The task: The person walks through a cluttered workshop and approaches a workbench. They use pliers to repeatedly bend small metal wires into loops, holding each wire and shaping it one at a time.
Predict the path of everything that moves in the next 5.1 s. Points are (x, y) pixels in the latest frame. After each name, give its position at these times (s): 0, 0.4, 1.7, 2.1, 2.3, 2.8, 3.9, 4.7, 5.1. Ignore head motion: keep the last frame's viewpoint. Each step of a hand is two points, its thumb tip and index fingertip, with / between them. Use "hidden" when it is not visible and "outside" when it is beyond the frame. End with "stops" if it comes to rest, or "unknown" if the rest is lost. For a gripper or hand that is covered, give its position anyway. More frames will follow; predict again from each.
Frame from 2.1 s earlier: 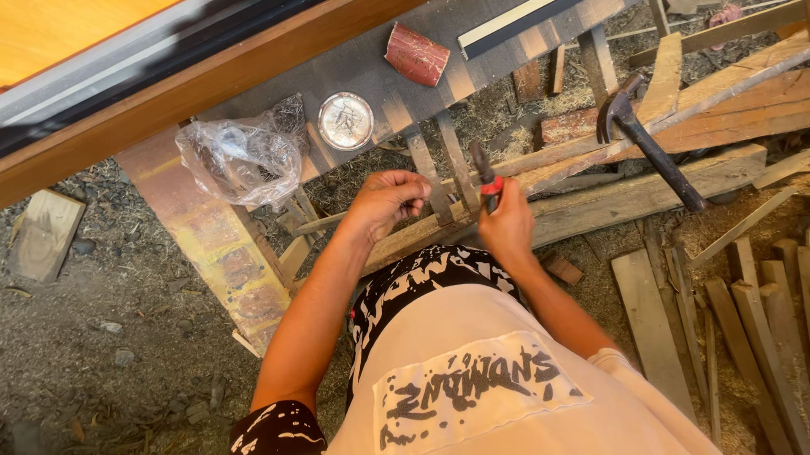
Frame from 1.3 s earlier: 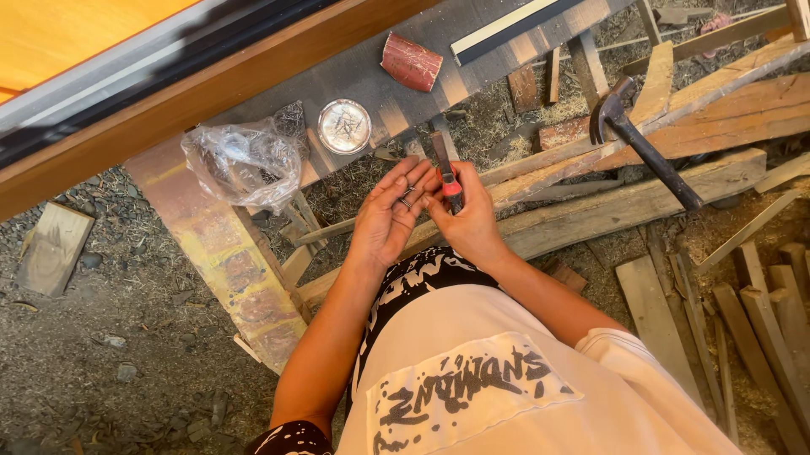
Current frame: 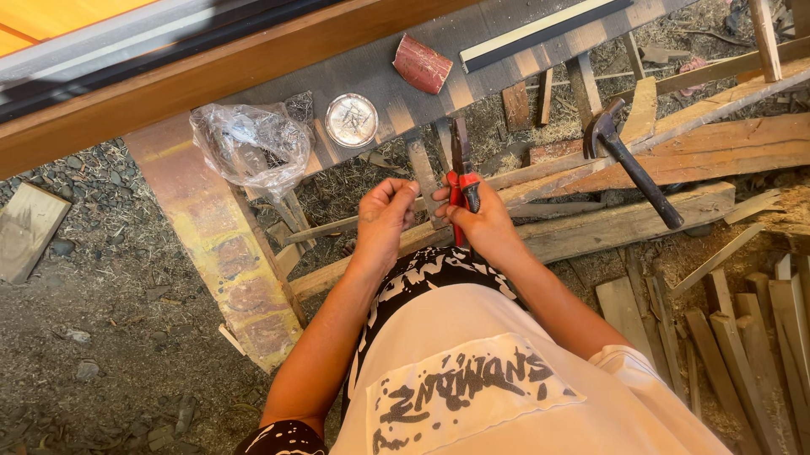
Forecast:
red and black pliers: (462, 178) (444, 201) (465, 206) (487, 208) (474, 199) (438, 191) (438, 196) (436, 198) (440, 209)
bunch of small nails: hidden hidden hidden hidden (389, 192) (413, 200) hidden hidden hidden
left hand: (416, 185)/(416, 194) (415, 172)/(415, 179) (422, 191)/(422, 197) (350, 131)/(358, 129) (386, 174)/(398, 157) (409, 183)/(419, 160) (407, 173)/(408, 166) (408, 180)/(407, 179) (417, 187)/(415, 186)
right hand: (449, 209)/(444, 183) (450, 237)/(432, 205) (450, 227)/(458, 220) (462, 224)/(471, 213) (445, 218)/(458, 197) (423, 200)/(435, 176) (441, 226)/(433, 204) (438, 224)/(434, 205) (433, 230)/(439, 215)

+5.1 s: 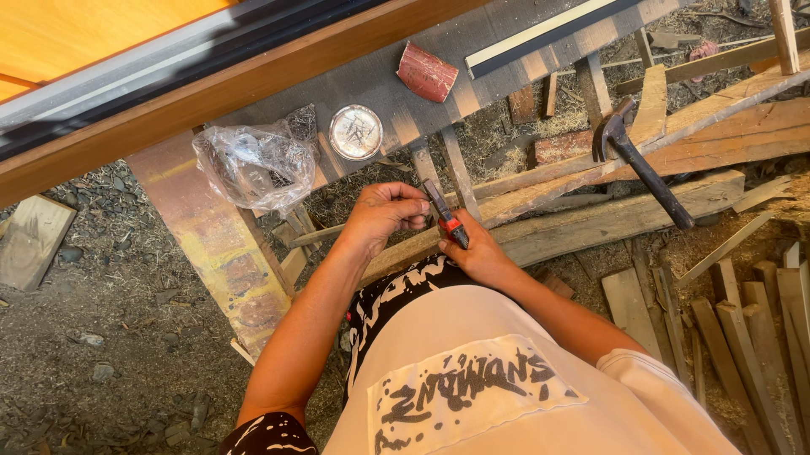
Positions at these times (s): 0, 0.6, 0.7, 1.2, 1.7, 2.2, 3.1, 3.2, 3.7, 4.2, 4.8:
red and black pliers: (448, 221) (468, 214) (482, 211) (472, 204) (440, 203) (472, 189) (475, 206) (473, 208) (468, 227) stops
bunch of small nails: hidden hidden hidden (396, 195) (422, 215) hidden hidden hidden hidden hidden hidden
left hand: (424, 201)/(423, 200) (415, 192)/(416, 190) (380, 160)/(382, 161) (390, 178)/(406, 160) (407, 189)/(433, 182) (435, 203)/(446, 211) (418, 193)/(419, 204) (414, 188)/(415, 203) (434, 200)/(436, 204) (440, 199)/(440, 208) (449, 202)/(449, 210)
right hand: (441, 243)/(447, 227) (454, 228)/(460, 219) (460, 229)/(469, 218) (446, 223)/(456, 203) (434, 213)/(441, 183) (457, 205)/(466, 188) (476, 236)/(474, 219) (474, 239)/(470, 220) (464, 256)/(461, 234) (459, 257)/(454, 235) (457, 251)/(462, 233)

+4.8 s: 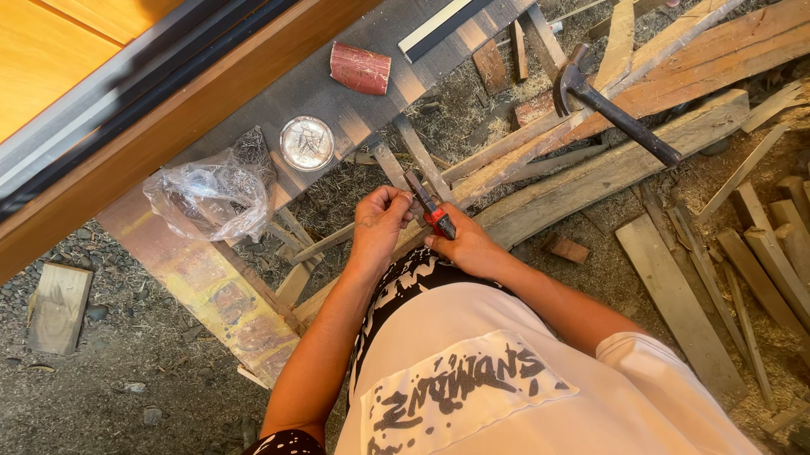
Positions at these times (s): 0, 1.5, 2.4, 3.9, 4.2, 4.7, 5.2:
red and black pliers: (433, 212) (426, 202) (433, 193) (417, 206) (425, 204) (436, 193) (452, 189)
bunch of small nails: hidden (392, 214) hidden hidden hidden hidden (332, 186)
small metal nail: hidden hidden (408, 212) (387, 186) (396, 184) (398, 184) hidden
left hand: (408, 194)/(411, 202) (380, 197)/(396, 177) (404, 209)/(405, 215) (384, 187)/(385, 192) (392, 186)/(394, 191) (394, 186)/(395, 193) (323, 172)/(330, 155)
right hand: (428, 241)/(432, 222) (409, 217)/(416, 191) (423, 213)/(426, 191) (411, 239)/(405, 217) (416, 235)/(416, 219) (440, 217)/(445, 203) (435, 216)/(438, 197)

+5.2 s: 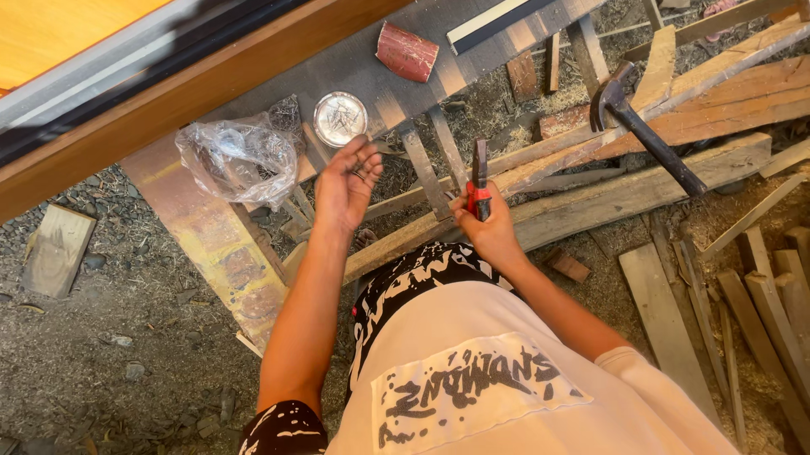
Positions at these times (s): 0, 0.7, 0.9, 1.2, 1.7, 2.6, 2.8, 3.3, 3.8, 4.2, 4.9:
red and black pliers: (480, 191) (422, 193) (425, 197) (453, 178) (445, 176) (434, 199) (435, 202) (437, 208) (452, 214) (487, 202) (440, 193)
bunch of small nails: (359, 171) (409, 201) (407, 204) (405, 208) hidden hidden hidden hidden hidden hidden (410, 201)
small metal nail: hidden hidden hidden hidden (413, 190) (409, 180) (410, 181) (417, 188) (433, 192) hidden hidden
left hand: (353, 156)/(362, 140) (391, 186)/(418, 163) (385, 186)/(417, 163) (399, 185)/(413, 169) (401, 178)/(406, 178) (406, 182)/(408, 179) (407, 184)/(409, 181) (411, 190)/(413, 186) (431, 193)/(433, 192) (393, 170)/(395, 172) (402, 181)/(416, 157)
right hand: (459, 215)/(465, 197) (411, 209)/(424, 180) (420, 206)/(427, 180) (434, 190)/(443, 173) (428, 199)/(428, 181) (440, 228)/(429, 209) (437, 229)/(432, 211) (434, 233)/(437, 215) (442, 236)/(450, 228) (464, 218)/(471, 209) (419, 209)/(431, 185)

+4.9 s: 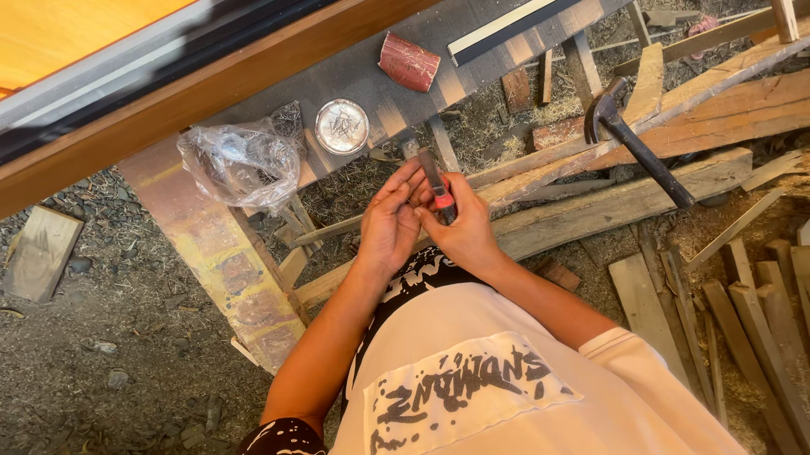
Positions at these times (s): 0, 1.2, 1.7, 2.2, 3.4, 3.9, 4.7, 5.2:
red and black pliers: (442, 196) (440, 195) (430, 203) (438, 205) (467, 191) (434, 192) (429, 183) (418, 197)
bunch of small nails: (410, 203) hidden hidden hidden (366, 182) hidden hidden hidden
small metal nail: hidden (400, 171) (407, 175) (417, 179) hidden hidden hidden hidden
left hand: (404, 183)/(417, 160) (396, 176)/(401, 178) (405, 177)/(406, 176) (416, 183)/(416, 180) (359, 162)/(372, 144) (405, 185)/(413, 157) (382, 181)/(379, 177) (391, 174)/(391, 170)
right hand: (420, 212)/(432, 188) (443, 231)/(425, 193) (431, 236)/(417, 212) (423, 237)/(425, 220) (443, 211)/(453, 196) (415, 204)/(423, 181) (429, 222)/(411, 188) (425, 237)/(404, 211)

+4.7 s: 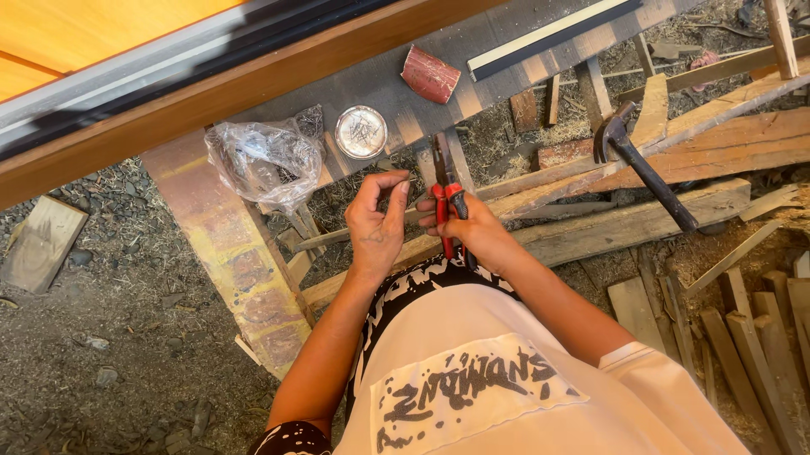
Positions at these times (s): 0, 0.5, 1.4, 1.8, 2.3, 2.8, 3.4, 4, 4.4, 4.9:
red and black pliers: (447, 190) (435, 202) (439, 205) (439, 203) (455, 205) (505, 206) (529, 125) (640, 58) (596, 37) (585, 36)
small metal nail: (410, 178) (417, 174) (425, 180) (425, 179) (443, 176) hidden hidden hidden hidden hidden
left hand: (404, 184)/(401, 180) (413, 177)/(413, 174) (422, 183)/(421, 178) (422, 182)/(422, 177) (437, 177)/(440, 172) (358, 144)/(361, 131) (382, 215)/(388, 207) (418, 232)/(416, 245) (436, 214)/(432, 213) (360, 145)/(358, 135)
right hand: (444, 228)/(429, 194) (440, 242)/(420, 215) (433, 235)/(425, 217) (433, 233)/(427, 217) (442, 225)/(445, 221) (496, 223)/(512, 218) (511, 141)/(537, 143) (609, 51)/(641, 65) (575, 33)/(614, 40) (637, 138)/(650, 118)

